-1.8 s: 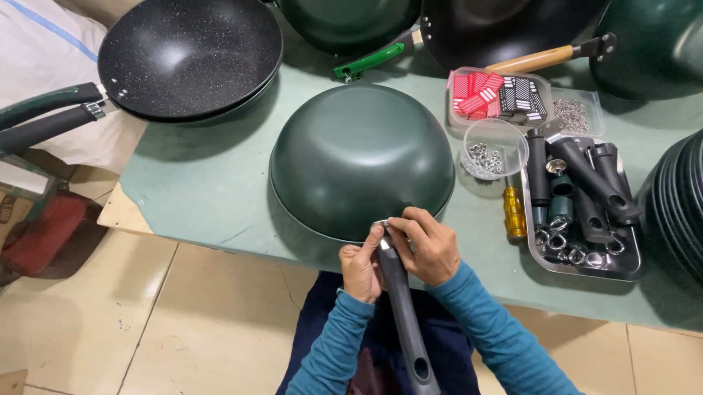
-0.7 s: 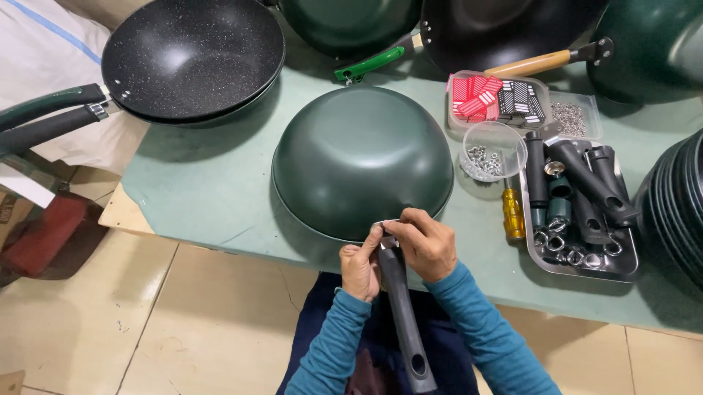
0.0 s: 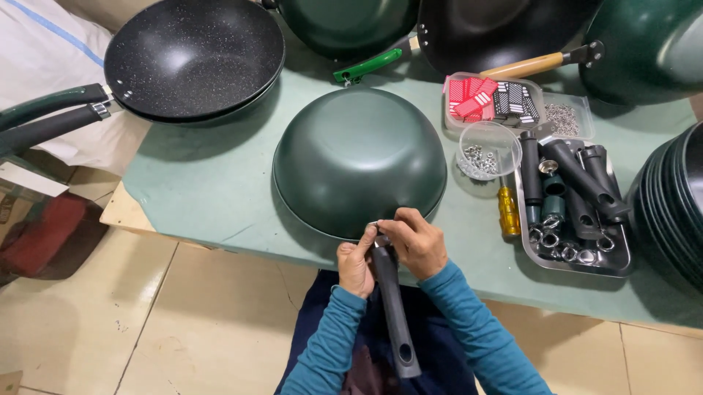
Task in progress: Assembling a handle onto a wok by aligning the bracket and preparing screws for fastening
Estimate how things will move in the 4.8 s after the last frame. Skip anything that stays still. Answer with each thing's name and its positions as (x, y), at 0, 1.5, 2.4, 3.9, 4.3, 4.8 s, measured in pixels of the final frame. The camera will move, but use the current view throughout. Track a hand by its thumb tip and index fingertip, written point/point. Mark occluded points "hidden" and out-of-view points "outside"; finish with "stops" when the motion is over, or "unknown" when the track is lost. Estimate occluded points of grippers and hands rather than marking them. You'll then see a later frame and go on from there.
dark green wok: (359, 163) (345, 161) stops
black handle with metal bracket: (393, 302) (379, 305) stops
left hand: (376, 228)/(375, 234) (444, 200)/(453, 186) (466, 139)/(465, 143) (462, 137)/(464, 142) stops
right hand: (386, 225)/(382, 225) (458, 191)/(454, 187) (474, 153)/(474, 151) (474, 145)/(473, 146) stops

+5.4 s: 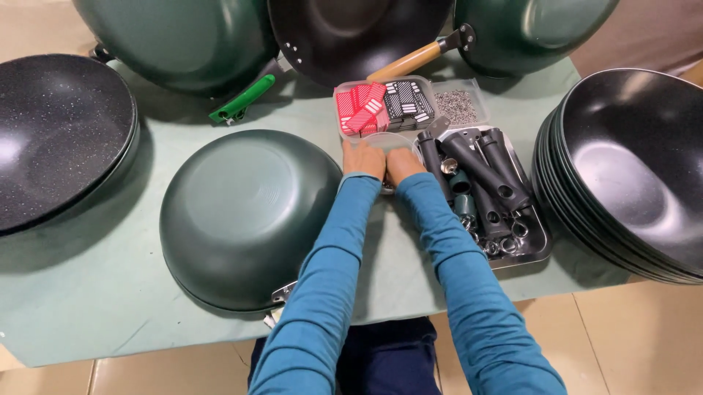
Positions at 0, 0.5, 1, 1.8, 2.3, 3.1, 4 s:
small silver screw: hidden hidden hidden (388, 165) (350, 245) (306, 290) (309, 282)
left hand: (371, 158)/(377, 158) (371, 161)/(377, 159) (371, 160)/(376, 161) (380, 163)/(385, 156) (345, 258)/(343, 246) (305, 301)/(297, 295) (257, 335)/(260, 323)
right hand: (391, 162)/(392, 166) (393, 164)/(392, 168) (387, 168)/(393, 166) (392, 163)/(393, 155) (357, 242)/(357, 234) (315, 287)/(311, 277) (313, 287)/(310, 275)

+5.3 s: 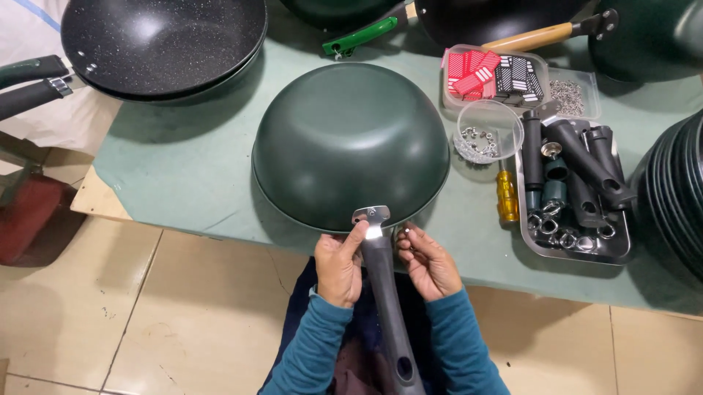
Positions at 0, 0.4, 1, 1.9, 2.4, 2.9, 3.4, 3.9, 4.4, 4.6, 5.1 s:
black handle with metal bracket: (387, 298) (392, 302) (394, 300) (392, 291) (392, 290) (388, 289) (393, 286) (384, 283) (385, 283) (387, 284) (395, 278)
small silver screw: (406, 230) hidden hidden hidden hidden (385, 210) (389, 209) (384, 209) (385, 210) (386, 210) hidden
left hand: (366, 220)/(347, 205) (372, 217)/(371, 209) (373, 227)/(371, 220) (372, 220)/(371, 213) (373, 219)/(371, 213) (370, 220)/(368, 216) (372, 221)/(371, 216) (368, 218)/(369, 215) (371, 214)/(373, 214) stops
right hand: (409, 233)/(403, 224) (392, 219)/(393, 213) (380, 223)/(376, 201) (381, 214)/(377, 193) (379, 214)/(375, 192) (405, 197)/(391, 199) (418, 201)/(412, 213) (414, 201)/(406, 221) (422, 219)/(405, 209) (413, 213)/(401, 205) (400, 210)/(400, 203)

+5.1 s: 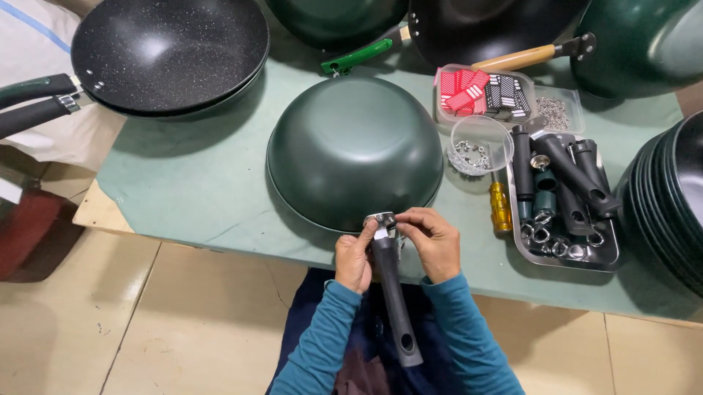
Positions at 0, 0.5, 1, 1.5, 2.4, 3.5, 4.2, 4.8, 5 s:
black handle with metal bracket: (394, 290) (391, 288) (390, 289) (391, 294) (390, 296) (388, 295) (381, 294) stops
right hand: (399, 223)/(398, 216) (391, 223)/(392, 216) (390, 225)/(389, 219) stops

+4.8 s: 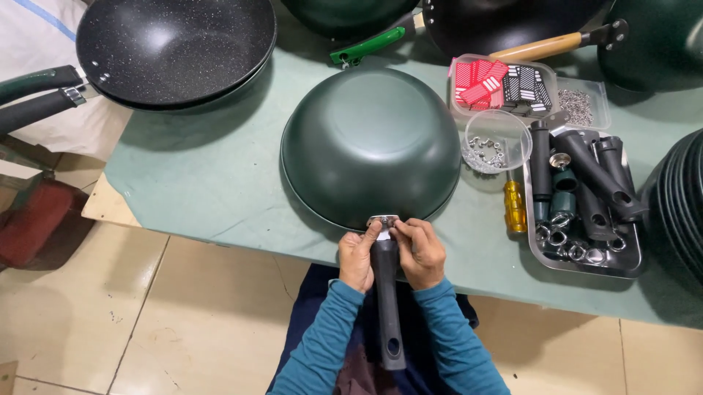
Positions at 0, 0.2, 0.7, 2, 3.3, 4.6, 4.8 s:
round clear cup of nuts and screws: (495, 143) (495, 143) (495, 143) (502, 142) (498, 174) stops
right hand: (395, 227)/(398, 223) (395, 226)/(400, 221) (393, 225)/(400, 223) (492, 164)/(498, 165) (473, 192)/(473, 188) (492, 183)/(489, 180) (499, 178)/(498, 169)

